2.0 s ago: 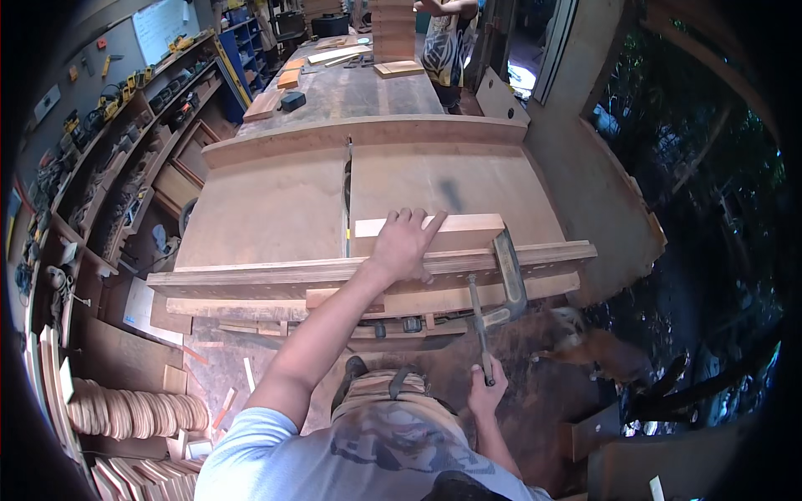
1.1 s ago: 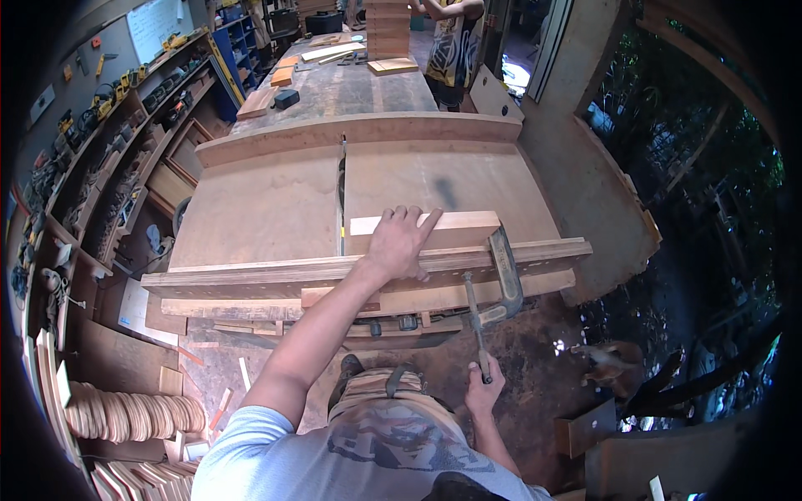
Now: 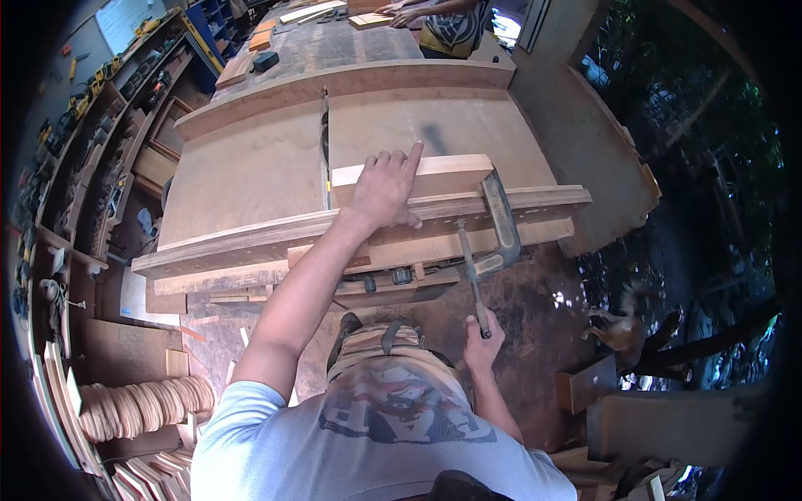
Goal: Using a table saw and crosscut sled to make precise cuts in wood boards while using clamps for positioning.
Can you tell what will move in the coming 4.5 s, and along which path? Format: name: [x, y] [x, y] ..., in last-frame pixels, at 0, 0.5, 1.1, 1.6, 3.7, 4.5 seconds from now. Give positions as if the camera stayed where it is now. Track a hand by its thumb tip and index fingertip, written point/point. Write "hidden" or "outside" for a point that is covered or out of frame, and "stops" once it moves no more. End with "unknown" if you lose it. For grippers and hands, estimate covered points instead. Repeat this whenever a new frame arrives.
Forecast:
metal C-clamp: [503, 223] [503, 222] [506, 226] [507, 235] [554, 243] [575, 240]
wooden board with pencil marks: [371, 20] [371, 20] [371, 20] [371, 20] [291, 195] [297, 197]
left hand: [414, 219]/[415, 140] [421, 209]/[415, 143] [424, 204]/[419, 147] [393, 78]/[407, 43] [265, 184]/[277, 189] [264, 209]/[277, 205]
right hand: [470, 317]/[473, 307] [471, 313]/[475, 301] [471, 315]/[475, 305] [473, 322]/[476, 314] [530, 335]/[517, 333] [552, 370]/[547, 359]

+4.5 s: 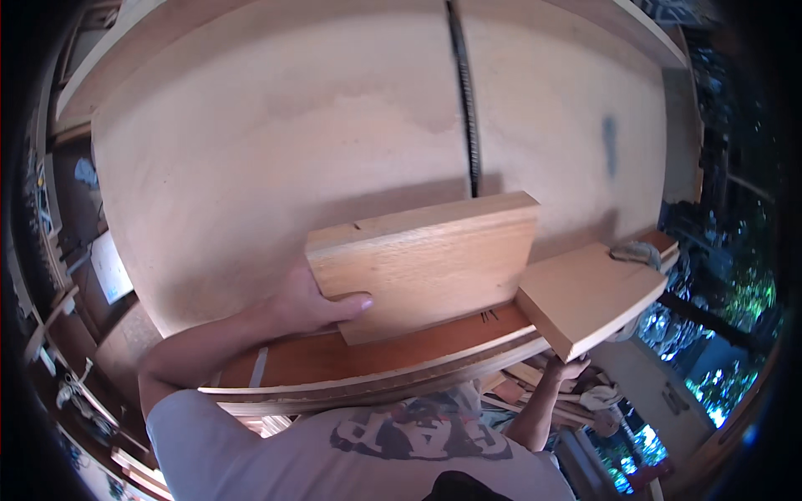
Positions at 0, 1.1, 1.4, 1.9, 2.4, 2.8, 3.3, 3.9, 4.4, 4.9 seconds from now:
metal C-clamp: [642, 256] [612, 257] [618, 269] [613, 257] [620, 270] [621, 263] [623, 263] [667, 234] [663, 167] [615, 116]
thick pale wooden stop block: [589, 296] [617, 276] [615, 273] [616, 275] [617, 275] [618, 273] [616, 271] [616, 282] [604, 291] [604, 291]
wooden board with pencil marks: [426, 267] [468, 316] [468, 316] [468, 316] [468, 316] [468, 316] [468, 316] [468, 316] [468, 316] [453, 281]
left hand: [368, 300]/[358, 243] [572, 306]/[631, 263] [566, 304]/[630, 260] [575, 305]/[633, 259] [572, 305]/[632, 260] [574, 304]/[632, 259] [571, 305]/[626, 264] [577, 309]/[637, 269] [334, 353]/[254, 334] [360, 306]/[311, 266]
right hand: [589, 359]/[587, 345] [562, 338]/[569, 333] [569, 355]/[576, 335] [559, 339]/[569, 326] [593, 326]/[584, 292] [592, 310]/[589, 283] [594, 310]/[589, 284] [662, 273]/[676, 252] [689, 199]/[686, 172] [646, 161]/[651, 122]

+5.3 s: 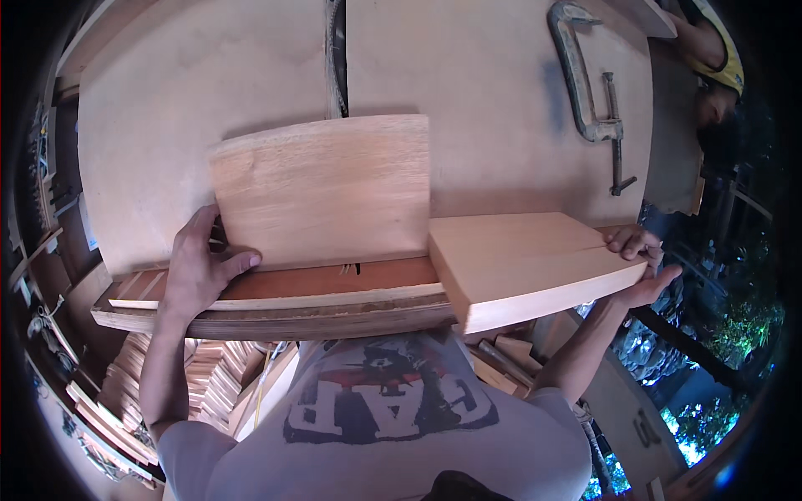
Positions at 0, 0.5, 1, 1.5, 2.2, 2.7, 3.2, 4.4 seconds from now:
thick pale wooden stop block: [529, 263] [574, 261] [581, 255] [586, 266] [592, 277] stops
wooden board with pencil marks: [326, 192] [398, 188] [396, 187] [396, 187] [396, 187] [398, 186] [390, 185] [383, 185]
plywood crosscut sled: [370, 106] [370, 106] [349, 91] [344, 89] [352, 97] stops
left hand: [252, 255]/[235, 210] [317, 259]/[294, 201] [192, 313]/[178, 282] [188, 325]/[182, 296] [203, 249]/[177, 211] [300, 218]/[292, 124] [291, 223]/[289, 127] [286, 226]/[280, 126]
right hand: [679, 276]/[643, 232] [676, 263]/[661, 239] [570, 300]/[592, 293] [567, 316]/[598, 304] [610, 317]/[632, 309] [668, 277]/[658, 256] [663, 275]/[653, 256] [662, 272]/[651, 253]

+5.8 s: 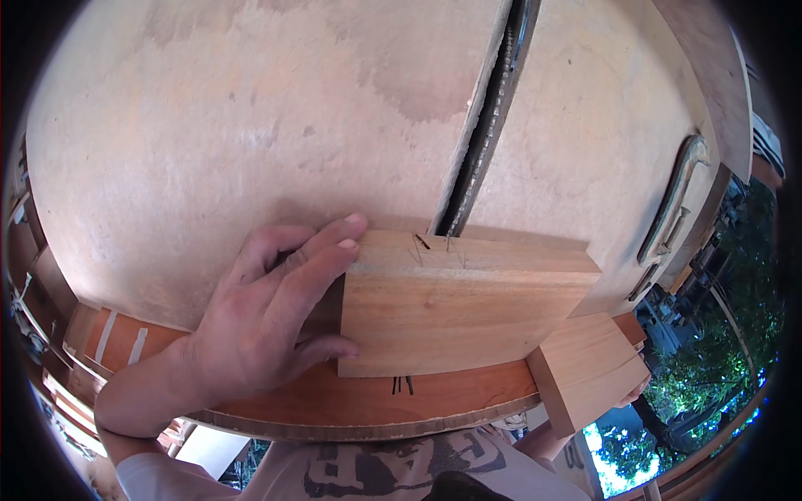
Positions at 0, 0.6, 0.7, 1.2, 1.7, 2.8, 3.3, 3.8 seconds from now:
thick pale wooden stop block: [588, 369] [587, 372] [587, 373] [587, 374] [586, 375] [582, 384] [567, 338] [597, 397]
wooden board with pencil marks: [461, 304] [462, 306] [462, 308] [463, 308] [462, 308] [464, 312] [454, 240] [466, 250]
left hand: [340, 345]/[353, 240] [345, 346]/[345, 247] [347, 353]/[345, 248] [347, 346]/[345, 251] [354, 346]/[347, 251] [349, 354]/[351, 241] [377, 302]/[460, 222] [513, 353]/[577, 293]
right hand: [639, 374]/[636, 355] [638, 375]/[636, 356] [638, 376]/[635, 357] [639, 375]/[636, 356] [637, 377]/[634, 358] [638, 380]/[635, 362] [641, 360]/[649, 350] [615, 409]/[639, 375]

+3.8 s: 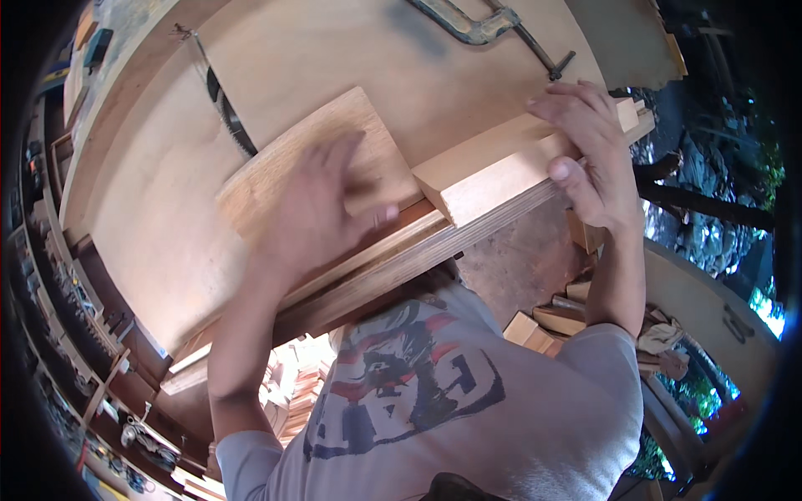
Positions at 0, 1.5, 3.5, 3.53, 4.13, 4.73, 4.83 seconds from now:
metal C-clamp: [457, 23] outside [561, 162] [560, 161] [563, 169] stops
thick pale wooden stop block: [508, 167] [533, 152] [550, 149] [547, 146] [552, 152] stops
left hand: [379, 204]/[348, 122] [451, 251]/[413, 155] [571, 106]/[521, 75] [568, 104]/[516, 72] [598, 93]/[532, 84] [596, 99]/[538, 84] [599, 102]/[541, 83]
right hand: [552, 156]/[551, 101] [482, 2]/outside [570, 243]/[579, 216] [571, 243]/[579, 216] [573, 244]/[577, 212] [560, 248]/[575, 207] [555, 259]/[573, 219]

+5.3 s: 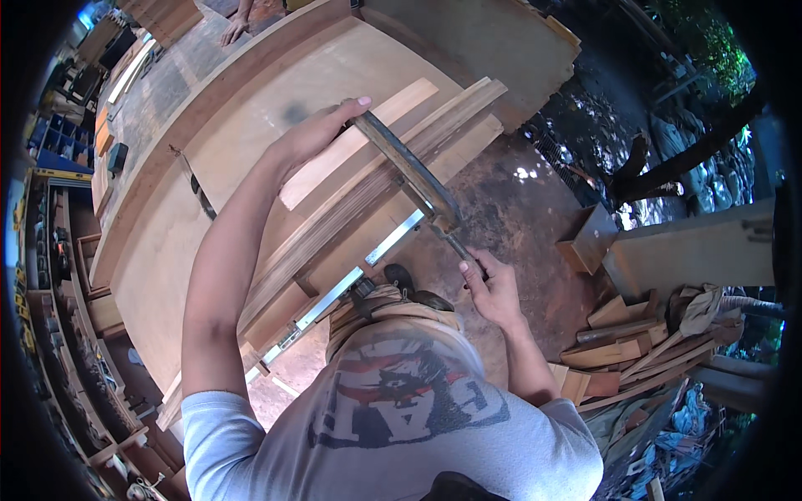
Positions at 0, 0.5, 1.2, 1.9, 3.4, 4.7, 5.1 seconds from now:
metal C-clamp: [411, 167] [411, 166] [410, 165] [413, 170] [418, 166] [483, 125] [475, 127]
left hand: [370, 94]/[368, 117] [374, 94]/[369, 111] [375, 95]/[369, 110] [375, 98]/[371, 115] [381, 95]/[378, 112] [396, 87]/[403, 96] [399, 111]/[398, 106]
right hand: [463, 262]/[463, 250] [466, 265]/[468, 245] [479, 282]/[476, 274] [483, 275]/[466, 263] [486, 302]/[496, 268] [503, 228]/[503, 212] [496, 240]/[496, 216]

